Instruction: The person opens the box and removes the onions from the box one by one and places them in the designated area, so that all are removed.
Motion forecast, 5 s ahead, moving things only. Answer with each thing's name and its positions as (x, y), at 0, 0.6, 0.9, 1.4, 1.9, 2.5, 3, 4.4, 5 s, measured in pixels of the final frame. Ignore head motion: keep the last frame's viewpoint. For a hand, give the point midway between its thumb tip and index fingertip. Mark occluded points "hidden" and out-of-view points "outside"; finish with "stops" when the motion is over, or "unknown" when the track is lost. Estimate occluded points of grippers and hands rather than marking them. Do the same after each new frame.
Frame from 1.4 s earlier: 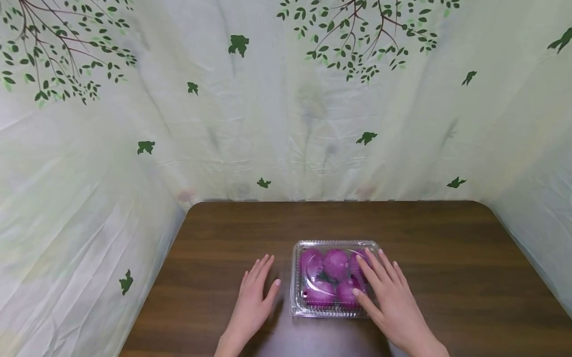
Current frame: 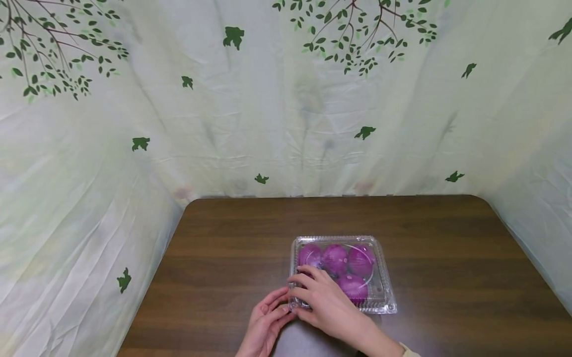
left hand: (282, 297) (283, 298) (284, 298) (284, 296) (282, 294) (282, 294) (284, 289) (295, 278) (294, 277)
right hand: (282, 305) (282, 309) (282, 308) (282, 305) (298, 293) (338, 288) (346, 289) (364, 286) (379, 267)

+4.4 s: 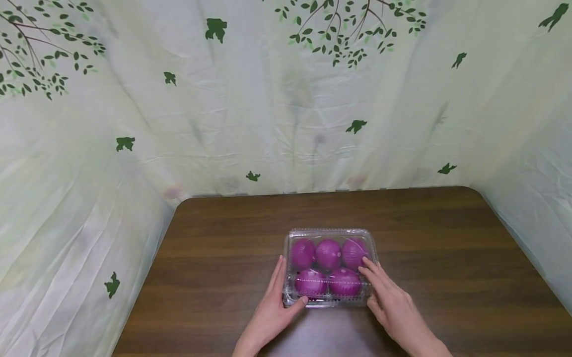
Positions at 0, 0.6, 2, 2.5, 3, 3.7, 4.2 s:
clear plastic clamshell box: (332, 266) (332, 263) (330, 250) stops
right hand: (357, 282) (371, 263) (359, 206) (357, 212) (355, 218) (352, 241) (343, 255)

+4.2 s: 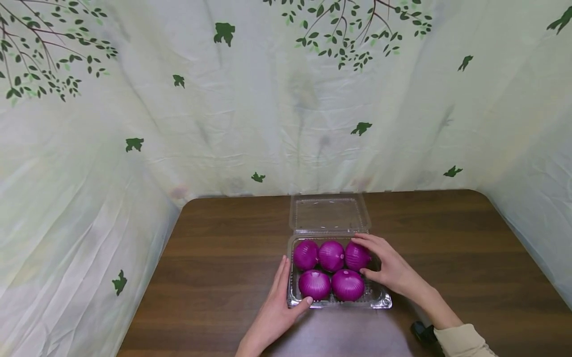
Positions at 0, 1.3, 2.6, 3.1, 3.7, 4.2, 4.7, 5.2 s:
purple onion: (357, 256) (358, 256) (363, 248) (375, 241) (394, 238) (399, 246) stops
right hand: (348, 257) (347, 259) (355, 251) (367, 243) (389, 238) (394, 242) (397, 237) (396, 235)

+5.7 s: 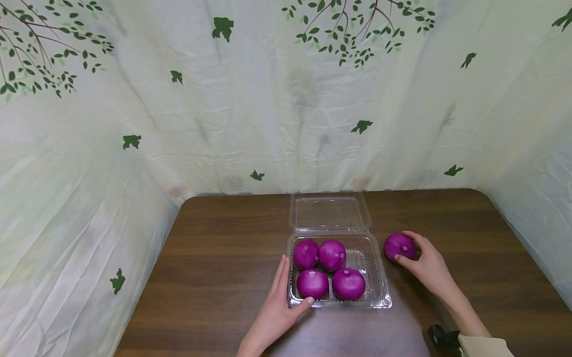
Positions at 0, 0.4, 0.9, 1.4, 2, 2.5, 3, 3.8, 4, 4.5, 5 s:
purple onion: (349, 285) (349, 285) (349, 285) (349, 285) (349, 285) (347, 284) (349, 283) (359, 277) (366, 276) (388, 268) (415, 259)
right hand: (391, 244) (391, 243) (382, 248) (357, 263) (337, 278) (332, 284) (334, 282) (349, 278) (357, 276) (380, 268) (408, 259)

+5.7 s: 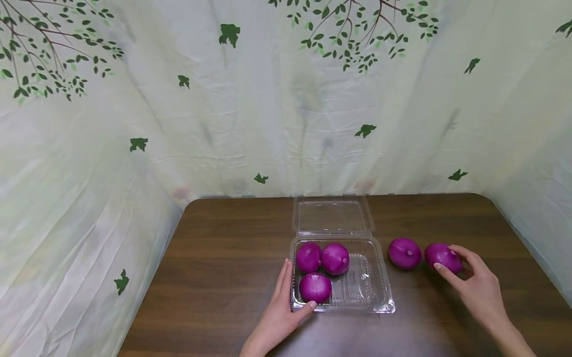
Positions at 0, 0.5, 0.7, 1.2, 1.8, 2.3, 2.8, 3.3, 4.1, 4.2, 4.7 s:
purple onion: (335, 259) (335, 259) (335, 259) (335, 259) (335, 259) (335, 259) (335, 259) (335, 259) (338, 263) (340, 263) (347, 264)
right hand: (434, 255) (431, 253) (431, 251) (431, 251) (409, 250) (371, 257) (343, 259) (326, 258) (324, 260) (325, 261) (332, 263)

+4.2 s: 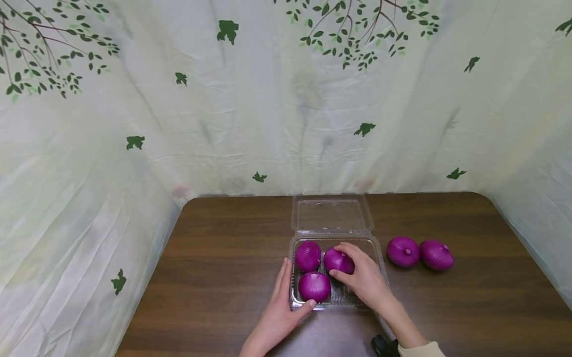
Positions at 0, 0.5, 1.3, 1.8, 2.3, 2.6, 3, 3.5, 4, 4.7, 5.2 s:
purple onion: (339, 262) (347, 263) (378, 257) (404, 252) (433, 251) (447, 250) (470, 247) (476, 257) (468, 256) stops
right hand: (324, 260) (331, 262) (362, 258) (389, 253) (419, 249) (436, 246) (459, 242) (465, 251) (460, 250) (461, 249) (455, 245)

